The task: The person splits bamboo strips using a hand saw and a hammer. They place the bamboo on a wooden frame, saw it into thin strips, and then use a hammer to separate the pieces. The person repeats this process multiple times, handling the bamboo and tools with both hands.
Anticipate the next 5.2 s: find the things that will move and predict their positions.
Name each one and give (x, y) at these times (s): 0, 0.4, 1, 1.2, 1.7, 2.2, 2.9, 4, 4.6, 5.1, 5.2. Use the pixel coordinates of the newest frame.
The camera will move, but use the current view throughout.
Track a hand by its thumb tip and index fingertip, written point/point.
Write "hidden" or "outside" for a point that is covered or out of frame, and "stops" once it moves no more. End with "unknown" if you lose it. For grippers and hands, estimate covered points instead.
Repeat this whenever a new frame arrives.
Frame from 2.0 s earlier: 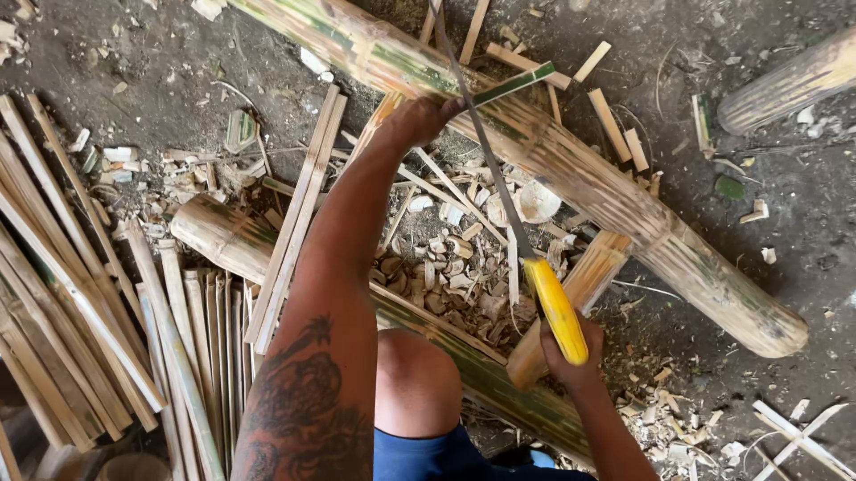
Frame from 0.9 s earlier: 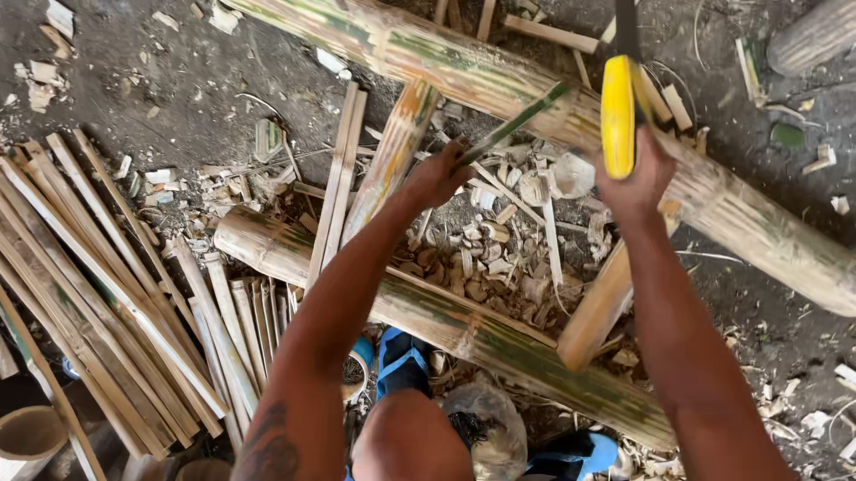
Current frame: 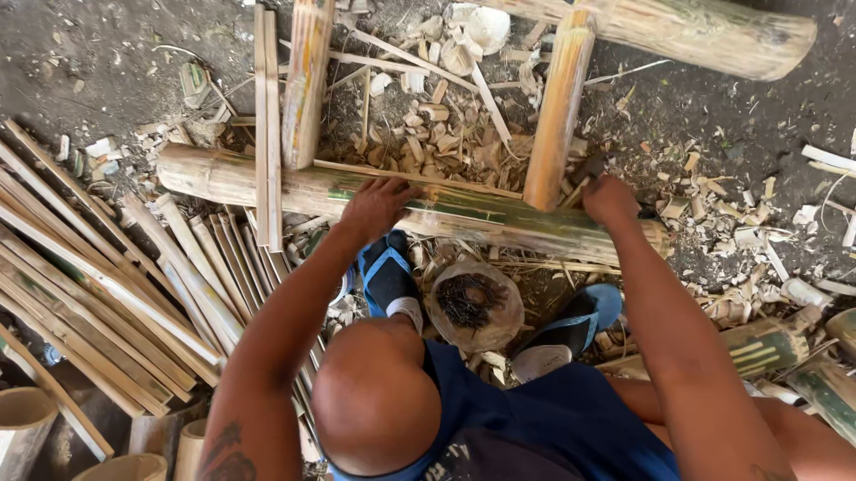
claw hammer with orange and black handle: (591, 176) (608, 178) (580, 141) (473, 181) (430, 199) (432, 201) (381, 225) (470, 197) (476, 202) stops
green-skinned bamboo strip: (435, 207) (438, 213) (402, 223) (402, 223) (386, 215) (389, 217) (399, 218) (412, 213) (421, 214) stops
left hand: (412, 217)/(422, 190) (401, 200)/(415, 190) (461, 313)/(468, 312) (454, 308)/(456, 303) (326, 199)/(328, 196) (336, 204)/(336, 201) (340, 209)/(337, 201) (355, 206)/(352, 199) (462, 318)/(460, 314) (440, 233)/(446, 229) (432, 207)/(436, 206)
right hand: (586, 180)/(595, 186) (593, 192)/(632, 175) (553, 166)/(558, 133) (486, 199)/(491, 195) (430, 219)/(446, 216) (434, 219)/(447, 213) (403, 244)/(381, 212) (457, 230)/(468, 223) (483, 225)/(490, 219) stops

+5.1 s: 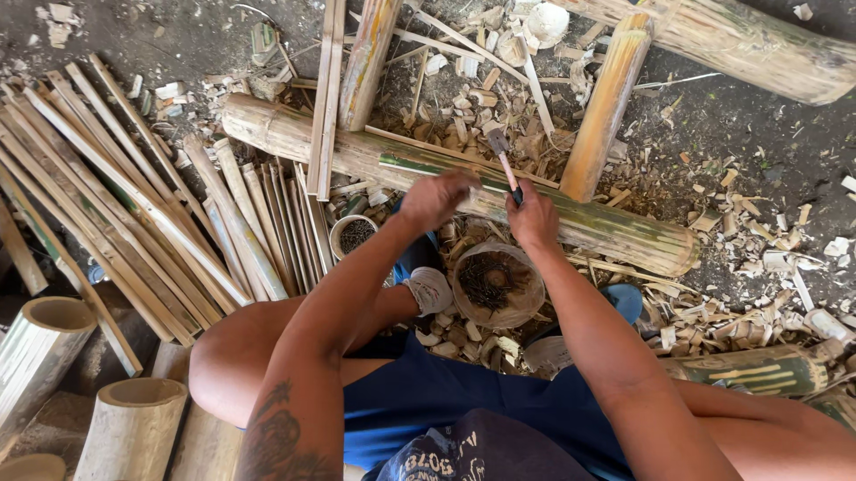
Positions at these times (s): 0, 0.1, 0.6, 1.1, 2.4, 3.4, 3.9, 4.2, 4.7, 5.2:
claw hammer with orange and black handle: (510, 174) (507, 172) (516, 170) (513, 174) (504, 167) (501, 161) (527, 177) (524, 178) (514, 193) (522, 194)
green-skinned bamboo strip: (452, 175) (453, 174) (454, 170) (455, 170) (416, 168) (413, 150) (417, 155) (415, 154) (417, 153) (411, 157)
left hand: (467, 195)/(474, 192) (464, 167)/(468, 167) (469, 167)/(470, 167) (468, 172)/(470, 168) (475, 293)/(476, 292) (483, 170)/(480, 166) (482, 171)/(481, 166) (481, 171)/(481, 165) (482, 174)/(480, 171) (470, 192)/(480, 173)
right hand: (509, 197)/(519, 194) (510, 195)/(520, 191) (514, 208)/(518, 162) (515, 221)/(520, 178) (491, 184)/(503, 184) (500, 188)/(503, 185) (527, 209)/(530, 193) (530, 216)/(536, 192) (525, 228)/(531, 215) (532, 218)/(536, 205)

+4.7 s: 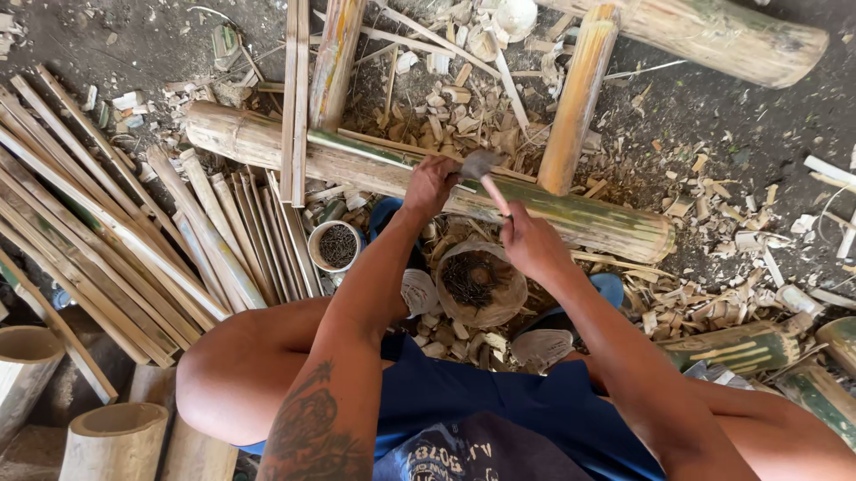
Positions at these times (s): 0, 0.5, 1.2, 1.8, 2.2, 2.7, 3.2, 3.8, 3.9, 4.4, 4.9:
claw hammer with orange and black handle: (495, 194) (503, 193) (471, 107) outside outside (434, 3) (421, 19) (407, 131) (406, 135) (442, 148) (391, 146)
green-skinned bamboo strip: (393, 159) (387, 165) (370, 49) (381, 28) (382, 24) (388, 29) (388, 34) (370, 31) stops
left hand: (461, 176)/(459, 172) (451, 194)/(459, 174) (362, 115)/(364, 115) (359, 121)/(364, 120) (365, 118)/(367, 117) (366, 121)/(371, 118) (369, 118)/(374, 119) (377, 72)/outside (378, 73)/outside stops
right hand: (509, 229)/(514, 215) (515, 217)/(518, 202) (476, 127)/(476, 124) outside outside (425, 4)/(416, 9) (422, 23)/(410, 35) (411, 131)/(409, 124) (411, 140)/(407, 132) (425, 144)/(422, 145) (389, 153)/(385, 159)

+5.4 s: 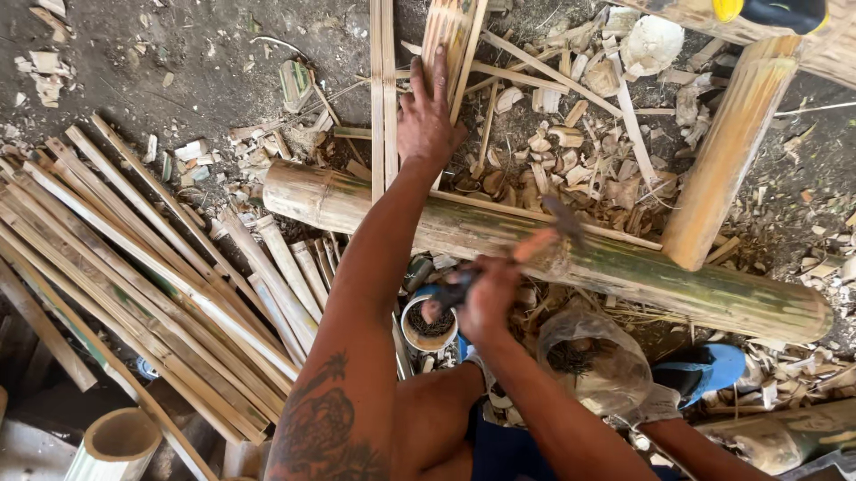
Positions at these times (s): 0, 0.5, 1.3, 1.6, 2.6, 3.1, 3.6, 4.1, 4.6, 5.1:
claw hammer with orange and black handle: (522, 251) (505, 210) (490, 188) (544, 124) (607, 79) (541, 57) (591, 88) (561, 59) (530, 85) (556, 163)
green-skinned bamboo strip: (463, 83) (462, 70) (461, 66) (461, 76) (463, 66) (462, 68) (463, 69) (458, 72) stops
left hand: (459, 122)/(431, 41) (458, 119)/(431, 37) (458, 114)/(427, 34) (479, 66)/outside (472, 50)/outside (471, 49)/outside (472, 51)/outside (470, 55)/outside (470, 53)/outside (465, 48)/outside
right hand: (499, 238)/(491, 242) (479, 220)/(473, 219) (486, 200)/(479, 205) (534, 143)/(516, 145) (590, 77)/(573, 77) (531, 88)/(516, 100) (583, 90)/(570, 82) (545, 67)/(530, 75) (519, 108)/(506, 116) (538, 171)/(523, 175)

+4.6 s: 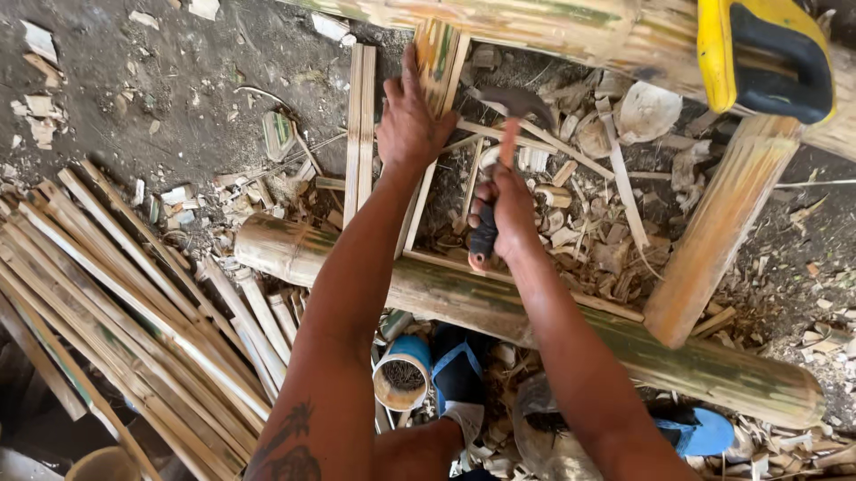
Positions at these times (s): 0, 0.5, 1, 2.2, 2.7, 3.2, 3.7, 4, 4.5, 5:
claw hammer with orange and black handle: (506, 158) (533, 234) (455, 220) (500, 206) (479, 226) stops
green-skinned bamboo strip: (437, 142) (437, 139) (432, 141) (404, 137) stops
pale bamboo strip: (352, 174) (352, 174) (352, 174) (352, 174) (326, 204) (293, 249) (308, 252) (306, 266) (309, 266) (283, 294)
pale bamboo strip: (365, 176) (365, 176) (365, 176) (365, 176) (365, 176) (365, 176) (341, 194) (340, 197) (323, 179) (323, 179)
left hand: (452, 115)/(401, 41) (448, 108)/(399, 38) (449, 107)/(398, 39) (372, 111)/(365, 91) (334, 218)/(333, 202) (310, 254)/(285, 229) (340, 271)/(334, 267) (325, 276)/(324, 272) (311, 283)/(309, 271) (302, 289)/(293, 256)
right hand: (498, 175)/(484, 183) (517, 238)/(502, 241) (464, 236)/(452, 244) (486, 230)/(479, 238) (520, 262)/(519, 253) (536, 295)/(528, 287) (531, 307)/(526, 296) (532, 311)/(528, 300) (533, 317)/(530, 305) (543, 310)/(540, 297)

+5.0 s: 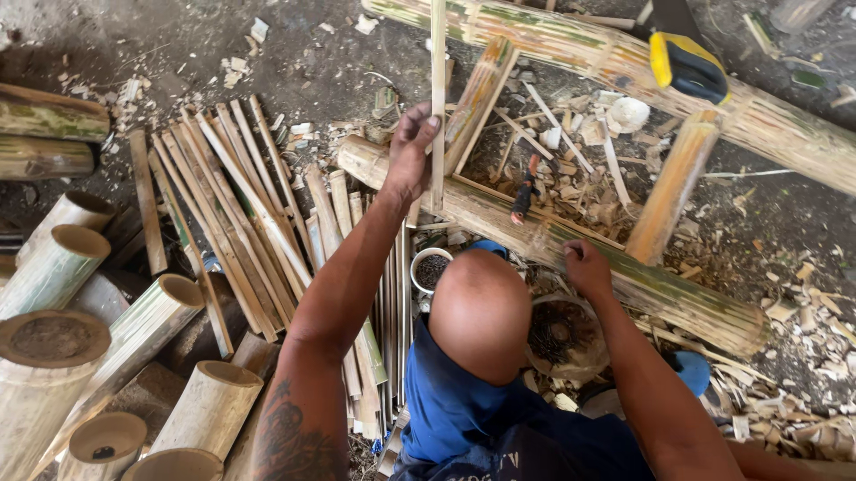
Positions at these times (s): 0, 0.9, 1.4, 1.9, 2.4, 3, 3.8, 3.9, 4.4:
yellow-handled hand saw: (683, 49) (683, 49) (683, 49) (683, 49) (683, 49) (683, 49) (683, 49) (683, 49) outside
pale bamboo strip: (437, 100) (686, 138) (690, 128) (687, 161) (706, 150) (709, 148) (736, 129) (748, 127) (579, 6)
left hand: (436, 121)/(434, 107) (686, 130)/(688, 122) (697, 121)/(693, 110) (689, 160)/(680, 156) (683, 152)/(686, 157) (710, 150)/(703, 141) (728, 131)/(730, 119) (738, 131)/(742, 121) (568, 15)/outside
right hand: (567, 251)/(566, 246) (733, 162)/(754, 154) (731, 147)/(724, 135) (739, 136)/(739, 126) (694, 157)/(698, 171) (677, 178)/(691, 177) (733, 150)/(723, 152) (732, 138)/(724, 139) (632, 83)/(650, 52)

